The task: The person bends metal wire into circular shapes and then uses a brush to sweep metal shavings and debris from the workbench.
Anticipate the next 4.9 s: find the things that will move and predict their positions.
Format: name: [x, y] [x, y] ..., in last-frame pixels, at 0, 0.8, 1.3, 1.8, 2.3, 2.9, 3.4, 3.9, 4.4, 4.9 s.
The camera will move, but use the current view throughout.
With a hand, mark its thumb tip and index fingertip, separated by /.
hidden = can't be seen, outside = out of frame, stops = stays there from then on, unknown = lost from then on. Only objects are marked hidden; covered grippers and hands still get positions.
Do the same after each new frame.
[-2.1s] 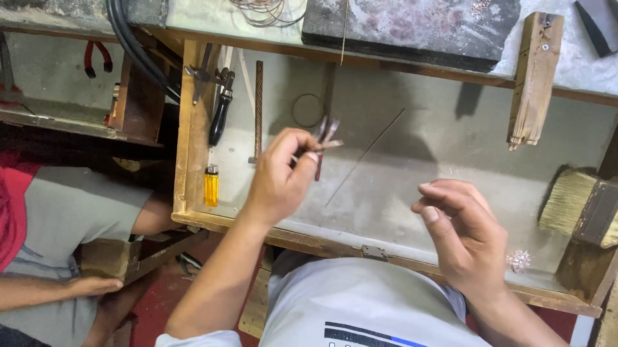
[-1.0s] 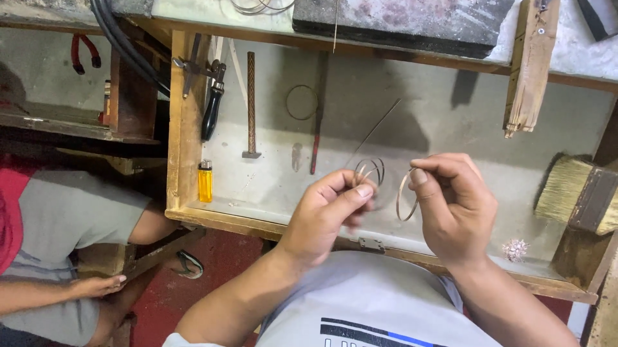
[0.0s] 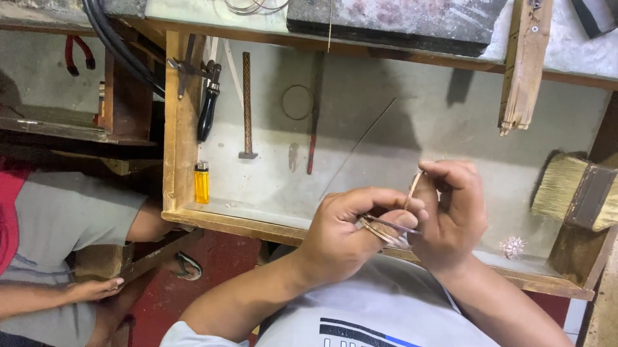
thin metal wire ring: [412, 190] [403, 196] [341, 89] hidden hidden hidden hidden hidden hidden hidden
thin metal wire ring: hidden hidden hidden hidden hidden [393, 192] [408, 203] [418, 205] [402, 221] [404, 214]
thin metal wire ring: [384, 229] [366, 226] [324, 144] outside [384, 190] [362, 207] [345, 233] [340, 246] [346, 254] [355, 254]
left hand: [414, 217]/[418, 208] [385, 213]/[394, 201] [344, 122]/[341, 115] outside [398, 172]/[401, 163] [395, 183]/[393, 158] [392, 206]/[401, 202] [396, 225]/[407, 202] [394, 225]/[398, 223] [397, 221]/[398, 218]
right hand: [426, 178]/[430, 166] [429, 215]/[426, 195] [450, 190]/[446, 173] [445, 196]/[440, 181] [404, 209]/[402, 198] [410, 209]/[407, 201] [424, 210]/[421, 197] [438, 197]/[434, 185] [407, 226]/[406, 216] [416, 223]/[417, 215]

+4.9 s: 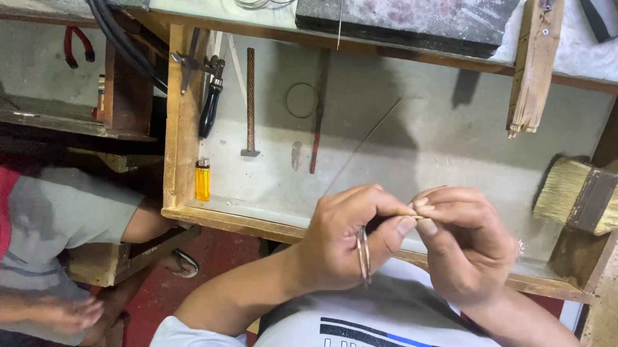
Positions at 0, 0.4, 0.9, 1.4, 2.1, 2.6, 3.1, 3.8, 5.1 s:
thin metal wire ring: [413, 216] [400, 203] hidden hidden hidden hidden hidden hidden hidden
thin metal wire ring: hidden hidden hidden [368, 195] [410, 210] [409, 205] hidden hidden hidden
thin metal wire ring: [364, 255] [332, 230] [290, 76] [354, 198] [343, 244] [337, 249] [367, 218] [403, 183] [416, 214]
left hand: [407, 223]/[408, 219] [383, 194]/[391, 191] [289, 19]/outside [374, 151]/[374, 116] [400, 214]/[410, 207] [393, 204]/[402, 199] unknown
right hand: [424, 225]/[426, 217] [418, 228]/[422, 196] [426, 203]/[429, 170] [380, 212]/[380, 206] [417, 217]/[421, 207] [425, 217]/[426, 197] [429, 202]/[427, 180] [427, 199]/[427, 192] [427, 218]/[429, 212]

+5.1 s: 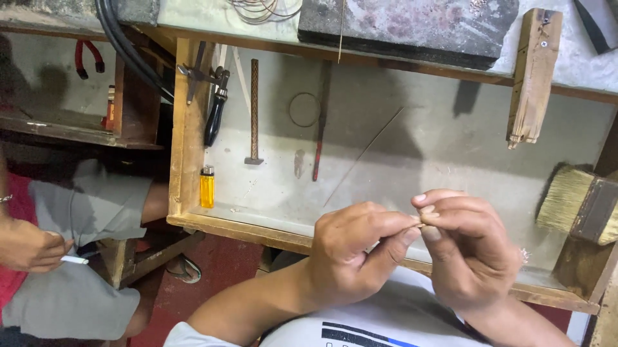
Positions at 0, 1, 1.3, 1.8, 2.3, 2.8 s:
thin metal wire ring: [304, 110] [304, 110] [304, 110] [328, 129] [398, 215] [423, 229]
right hand: [428, 227]/[430, 221] [442, 218]/[435, 196] [435, 216]/[426, 200] [422, 214]/[415, 196] [416, 223]/[411, 215] [432, 238]/[433, 229]

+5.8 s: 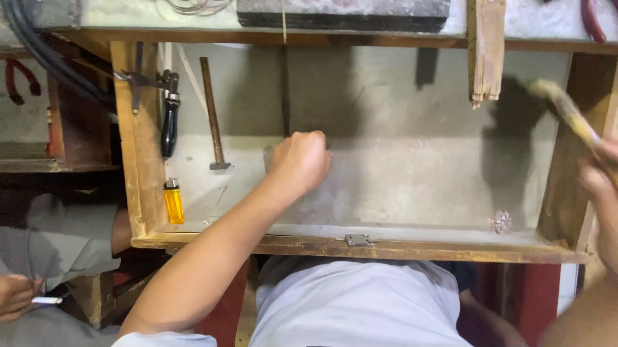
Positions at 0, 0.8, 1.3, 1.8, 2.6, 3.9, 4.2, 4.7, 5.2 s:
wide paintbrush with orange-tipped handle: [575, 118] [540, 134] [485, 203] [348, 203] [349, 149] [259, 147] [305, 210] [445, 191] [490, 213]
metal file with red handle: [286, 101] [286, 101] [286, 101] [286, 101] [286, 101] [286, 101] [286, 101] [286, 101] [284, 133]
thin straight wire: [348, 111] [349, 136] [351, 138] [286, 135] [223, 169] hidden [216, 144] [341, 141] [302, 135]
left hand: [319, 154]/[314, 160] [320, 160]/[315, 160] [322, 166]/[316, 173] [270, 162]/[260, 163] [229, 186]/[221, 161] [194, 172]/[199, 168] [205, 171]/[211, 166] [316, 166]/[318, 145] [279, 136]/[274, 133]
right hand: [594, 169]/[599, 143] [546, 178]/[550, 162] [540, 262]/[523, 238] [384, 218]/[384, 209] [380, 161]/[386, 156] [282, 170]/[291, 155] [337, 241]/[328, 231] [498, 227]/[500, 208] [538, 246]/[535, 232]

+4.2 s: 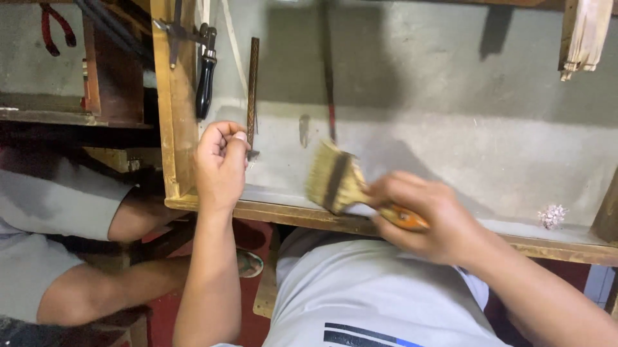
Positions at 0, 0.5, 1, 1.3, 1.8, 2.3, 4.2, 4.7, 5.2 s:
wide paintbrush with orange-tipped handle: [348, 183] [500, 177] [544, 205] [422, 192] [538, 156] [524, 198] [595, 177] [602, 173] outside
metal file with red handle: [328, 75] [328, 75] [325, 101] [314, 111] [311, 118] [307, 116] [306, 121] [308, 120] [309, 116]
thin straight wire: [253, 108] [386, 113] [342, 104] [318, 99] [312, 99] hidden hidden hidden hidden
left hand: [239, 136]/[246, 131] [355, 140]/[359, 117] [317, 105]/[311, 100] [311, 111]/[299, 114] [316, 111]/[293, 116] [313, 105]/[297, 105] [312, 102]/[297, 102] stops
right hand: [376, 220]/[367, 208] [561, 221]/[566, 200] [599, 245]/[597, 230] [476, 230]/[467, 234] outside [580, 244]/[568, 236] outside outside [604, 51]/outside

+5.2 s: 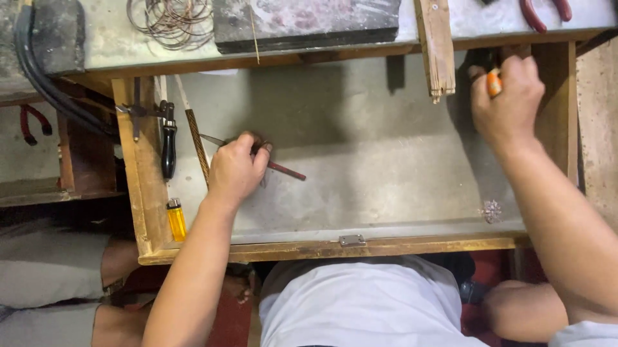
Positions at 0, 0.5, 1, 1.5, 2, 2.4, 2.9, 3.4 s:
wide paintbrush with orange-tipped handle: [494, 75] [442, 99] [457, 91] [497, 172] [476, 193] [385, 193] [392, 200] [457, 186]
right hand: [483, 74]/[502, 84] [447, 147]/[453, 114] [446, 111]/[453, 87] [545, 206]/[522, 174] [521, 217]/[507, 203] [425, 209]/[419, 211] [444, 214]/[435, 216] [526, 202]/[523, 205]

